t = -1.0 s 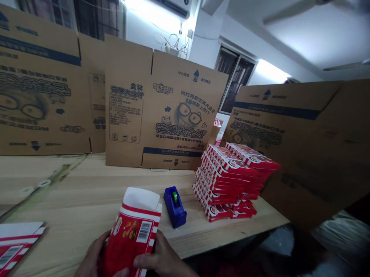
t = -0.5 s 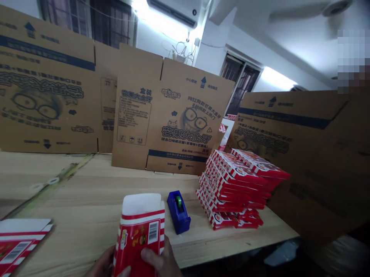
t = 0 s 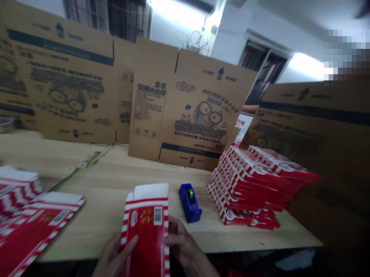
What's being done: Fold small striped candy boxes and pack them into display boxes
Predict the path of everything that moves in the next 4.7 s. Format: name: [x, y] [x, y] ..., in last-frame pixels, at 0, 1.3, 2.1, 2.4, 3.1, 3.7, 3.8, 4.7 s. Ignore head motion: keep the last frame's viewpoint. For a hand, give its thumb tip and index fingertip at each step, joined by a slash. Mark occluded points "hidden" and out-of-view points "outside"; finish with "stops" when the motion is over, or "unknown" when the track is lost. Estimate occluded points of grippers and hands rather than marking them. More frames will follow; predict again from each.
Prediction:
red striped candy box: [146, 235] outside outside outside outside outside outside outside
right hand: [163, 245]/[157, 218] [162, 233]/[163, 215] [168, 236]/[168, 228] [169, 231]/[166, 232] [167, 239]/[165, 231] [169, 244]/[167, 243] [172, 244]/[171, 228] [199, 216]/[198, 219]

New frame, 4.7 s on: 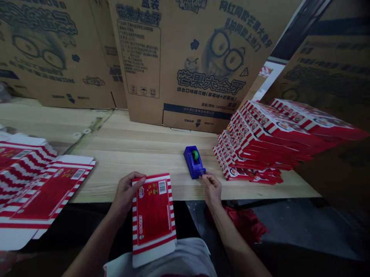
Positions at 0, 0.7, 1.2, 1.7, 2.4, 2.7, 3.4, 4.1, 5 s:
red striped candy box: [153, 218] [139, 239] [134, 196] [87, 148] [102, 143] stops
red striped candy box: [46, 197] [46, 197] [46, 197] [46, 197] [50, 195] [37, 198] [75, 199] [113, 203] [153, 189]
left hand: [147, 179]/[144, 178] [157, 196]/[155, 199] [99, 176]/[94, 175] [51, 167]/[47, 170] [79, 190]/[48, 174] [59, 194]/[37, 180] [98, 208]/[84, 173] [134, 210]/[123, 175] unknown
right hand: [203, 174]/[201, 177] [160, 201]/[168, 200] [168, 167]/[163, 174] [151, 181]/[153, 180] [151, 185]/[153, 187] [151, 185]/[153, 187] [103, 176]/[108, 170] [126, 170]/[131, 173] [164, 183]/[164, 184]

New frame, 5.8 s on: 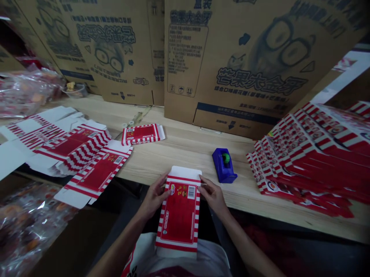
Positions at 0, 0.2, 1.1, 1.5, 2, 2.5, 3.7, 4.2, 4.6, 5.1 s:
red striped candy box: [180, 212] [181, 213] [181, 215] [179, 217] [180, 219] [170, 204] [148, 138] [137, 129] stops
red striped candy box: [98, 173] [98, 173] [98, 173] [98, 173] [98, 173] [98, 173] [98, 173] [101, 172] [92, 173] [152, 189]
left hand: [172, 190]/[171, 173] [172, 180]/[173, 181] [176, 183]/[176, 181] [176, 187]/[174, 185] [177, 187]/[177, 186] [180, 172]/[177, 172] [121, 128]/[121, 129] [123, 169]/[104, 153] [111, 166]/[90, 148] [169, 199]/[162, 166]
right hand: [199, 186]/[198, 176] [199, 185]/[197, 181] [194, 185]/[195, 180] [195, 190]/[194, 191] [232, 169]/[232, 172] unknown

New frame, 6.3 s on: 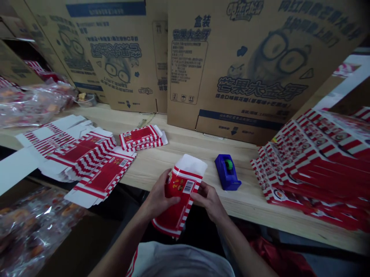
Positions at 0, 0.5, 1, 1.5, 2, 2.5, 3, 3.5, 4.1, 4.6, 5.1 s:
red striped candy box: [179, 196] [187, 193] [181, 216] [181, 218] [179, 219] [181, 220] [179, 221] [179, 215] [168, 220] [166, 211] [136, 135]
left hand: [181, 197]/[176, 172] [174, 188]/[178, 190] [173, 192]/[171, 176] [172, 184]/[172, 184] [176, 189]/[173, 190] [177, 187]/[177, 186] [176, 191]/[175, 192] [180, 178]/[180, 179] [191, 188]/[190, 191] [170, 169]/[170, 170] [125, 147]/[112, 144]
right hand: [189, 193]/[188, 183] [195, 188]/[194, 189] [197, 196]/[199, 187] [199, 188]/[198, 182] [197, 193]/[196, 194] [197, 189]/[198, 191] [230, 182]/[231, 180] unknown

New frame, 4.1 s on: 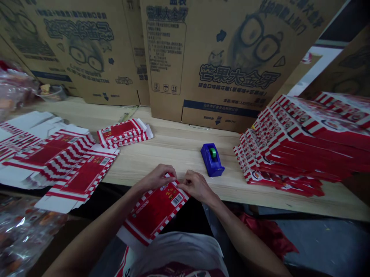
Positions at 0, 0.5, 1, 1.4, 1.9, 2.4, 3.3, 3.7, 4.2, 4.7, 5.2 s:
red striped candy box: [155, 212] [150, 203] [114, 129] stops
red striped candy box: [81, 178] [81, 178] [81, 178] [88, 176] [124, 183] [139, 167] [168, 195] [166, 209] [166, 211] [164, 216] [163, 215]
left hand: [176, 178]/[176, 181] [152, 162]/[153, 163] [104, 143]/[88, 142] [116, 180]/[98, 162] [141, 196]/[129, 166] [147, 182]/[130, 153] [155, 177]/[159, 174] [158, 186]/[157, 170] [158, 179]/[158, 175] [160, 185]/[160, 186] [157, 183]/[156, 185]
right hand: [178, 184]/[183, 187] [183, 167]/[174, 172] [176, 169]/[178, 173] [160, 172]/[163, 175] [134, 160]/[136, 160] [149, 177]/[150, 168] [181, 182]/[181, 184] [186, 180]/[188, 171] [185, 181]/[184, 173] [180, 186]/[180, 187] [179, 183]/[179, 186]

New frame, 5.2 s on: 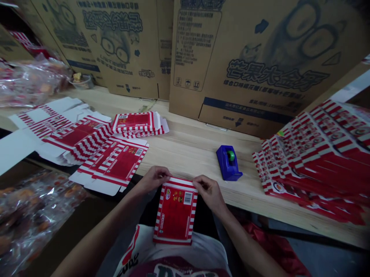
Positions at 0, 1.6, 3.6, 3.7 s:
red striped candy box: [176, 212] [177, 198] [128, 116] [128, 116]
left hand: [173, 179]/[171, 180] [184, 168]/[181, 164] [140, 172]/[119, 153] [139, 173]/[121, 152]
right hand: [194, 182]/[194, 185] [240, 179]/[237, 180] [123, 145]/[130, 145] [127, 145]/[131, 145]

